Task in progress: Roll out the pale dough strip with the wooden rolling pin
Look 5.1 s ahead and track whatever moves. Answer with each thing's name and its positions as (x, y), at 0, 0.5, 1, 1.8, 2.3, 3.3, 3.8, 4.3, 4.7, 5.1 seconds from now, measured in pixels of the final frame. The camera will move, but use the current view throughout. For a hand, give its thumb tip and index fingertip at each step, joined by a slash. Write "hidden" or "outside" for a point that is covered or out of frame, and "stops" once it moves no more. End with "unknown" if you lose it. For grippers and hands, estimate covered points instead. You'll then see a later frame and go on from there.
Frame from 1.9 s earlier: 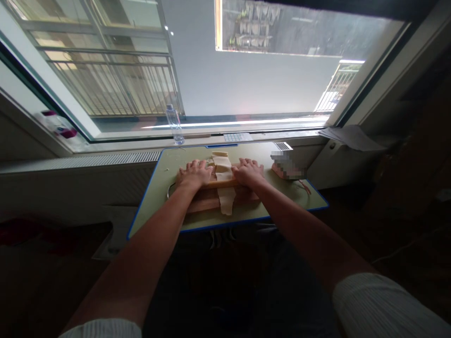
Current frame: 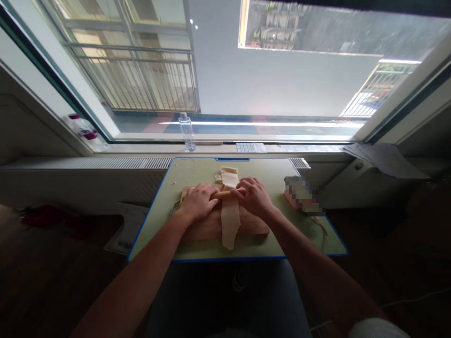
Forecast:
wooden rolling pin: (222, 194) (225, 207) (227, 194) (223, 204) (221, 214) (221, 206) (223, 214) (220, 197) (221, 205) (219, 223)
left hand: (217, 199)/(219, 195) (215, 209)/(220, 203) (221, 179)/(218, 177) (216, 188)/(215, 179) (210, 207)/(213, 194) (218, 192)/(215, 182) (217, 206)/(216, 191) (217, 177)/(216, 171) (219, 188)/(216, 178) (219, 220)/(218, 202)
right hand: (234, 191)/(236, 189) (240, 211)/(237, 205) unknown

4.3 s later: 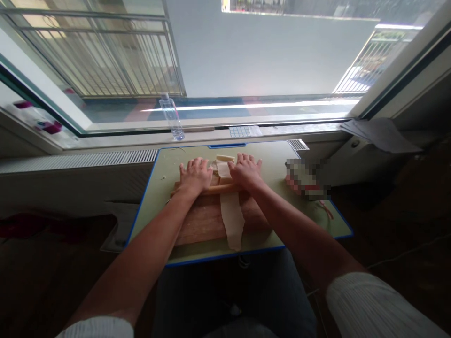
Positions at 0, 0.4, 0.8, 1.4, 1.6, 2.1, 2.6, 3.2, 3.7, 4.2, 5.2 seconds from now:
wooden rolling pin: (217, 189) (218, 198) (219, 218) (218, 195) (218, 190) (218, 203) (221, 210) (219, 191) (219, 201) (212, 216) (207, 210)
left hand: (211, 168)/(209, 161) (215, 180)/(211, 169) (218, 215)/(215, 195) (218, 176)/(213, 166) (212, 170)/(210, 161) (213, 189)/(212, 176) (216, 204)/(215, 189) (215, 173)/(213, 162) (215, 188)/(214, 174) (212, 223)/(212, 215) (215, 210)/(211, 198)
right hand: (230, 161)/(237, 155) (233, 173)/(240, 162) (239, 209)/(242, 193) (229, 174)/(236, 163) (231, 165)/(237, 158) (235, 187)/(240, 172) (234, 197)/(235, 183) (234, 172)/(239, 161) (233, 187)/(239, 173) (232, 189)/(234, 177) (219, 183)/(222, 167)

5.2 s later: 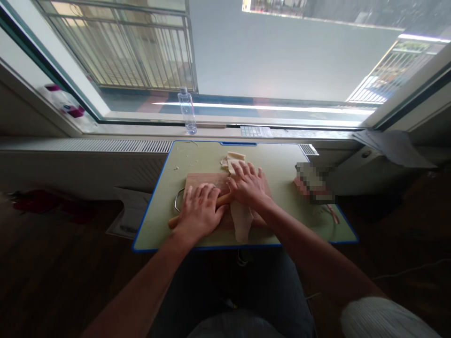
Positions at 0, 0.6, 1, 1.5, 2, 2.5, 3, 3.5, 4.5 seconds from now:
wooden rolling pin: (216, 203) (239, 194) (238, 187) (236, 181) (236, 192) (236, 195) (234, 180) (236, 189) (235, 183)
left hand: (224, 204)/(221, 191) (240, 194)/(236, 184) (230, 170)/(226, 158) (234, 158)/(228, 149) (230, 177)/(225, 166) (228, 185)/(222, 172) (227, 157)/(221, 149) (228, 175)/(224, 165) (228, 163)/(220, 156)
right hand: (230, 178)/(233, 163) (256, 188)/(258, 180) (247, 177)/(252, 167) (248, 162)/(253, 156) (251, 181)/(257, 169) (248, 186)/(255, 175) (245, 157)/(252, 153) (250, 175)/(255, 165) (243, 161)/(251, 156)

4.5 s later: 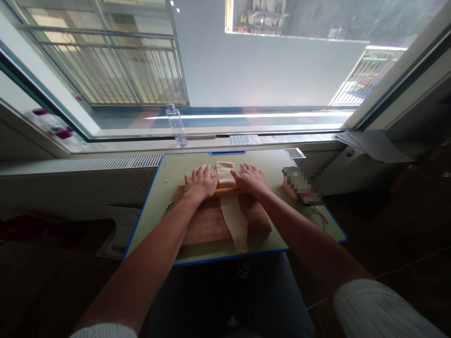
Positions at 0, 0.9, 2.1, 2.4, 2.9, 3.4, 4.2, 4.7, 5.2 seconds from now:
wooden rolling pin: (225, 192) (231, 216) (235, 219) (231, 205) (231, 202) (234, 216) (230, 195) (231, 199) (237, 219)
left hand: (217, 173)/(210, 166) (223, 219)/(219, 202) (227, 216)/(222, 202) (225, 191)/(218, 175) (220, 181)/(213, 171) (222, 207)/(218, 191) (221, 176)/(214, 167) (225, 181)/(216, 171) (229, 218)/(219, 198)
right hand: (232, 170)/(240, 164) (247, 212)/(246, 204) (244, 213)/(249, 201) (235, 191)/(238, 179) (238, 183)/(245, 172) (245, 209)/(251, 195) (233, 176)/(243, 171) (236, 185)/(245, 175) (246, 216)/(255, 198)

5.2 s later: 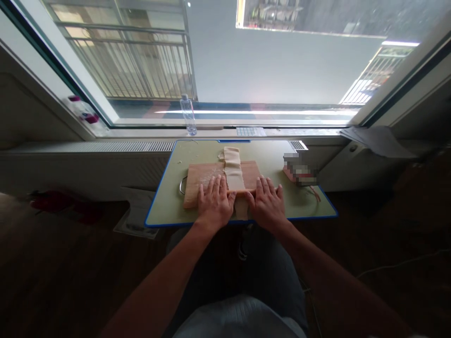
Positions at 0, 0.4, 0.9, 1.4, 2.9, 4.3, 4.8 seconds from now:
wooden rolling pin: (240, 193) (236, 176) (235, 175) (238, 191) (258, 172) (249, 176) (233, 188)
left hand: (233, 190)/(225, 176) (230, 159)/(222, 152) (231, 155)/(223, 147) (225, 201)/(223, 182) (235, 210)/(245, 206) (237, 225)/(244, 218) (224, 186)/(225, 179)
right hand: (248, 190)/(257, 178) (236, 162)/(247, 157) (235, 159)/(245, 155) (248, 195)/(250, 191) (261, 184)/(263, 188) (255, 188)/(258, 190) (245, 196)/(246, 189)

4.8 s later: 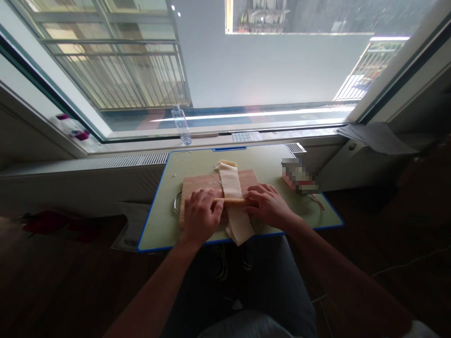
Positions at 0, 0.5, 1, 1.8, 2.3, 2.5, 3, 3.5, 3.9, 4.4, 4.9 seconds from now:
wooden rolling pin: (231, 202) (230, 198) (230, 195) (229, 193) (231, 195) (232, 202) (231, 193) (231, 191) (232, 200) (231, 195) (230, 188)
left hand: (221, 202)/(222, 193) (220, 187)/(218, 175) (221, 182)/(216, 171) (221, 176)/(215, 167) (221, 185)/(217, 175) (221, 193)/(217, 181) (220, 181)/(216, 169) (222, 171)/(217, 163) (223, 188)/(217, 176) (222, 182)/(218, 170) (222, 167)/(216, 160)
right hand: (244, 209)/(245, 201) (240, 182)/(244, 175) (240, 178)/(245, 168) (240, 173)/(246, 164) (243, 182)/(249, 170) (246, 190)/(253, 177) (243, 180)/(249, 168) (241, 171)/(249, 163) (245, 187)/(253, 175) (243, 181)/(251, 171) (239, 169)/(249, 162)

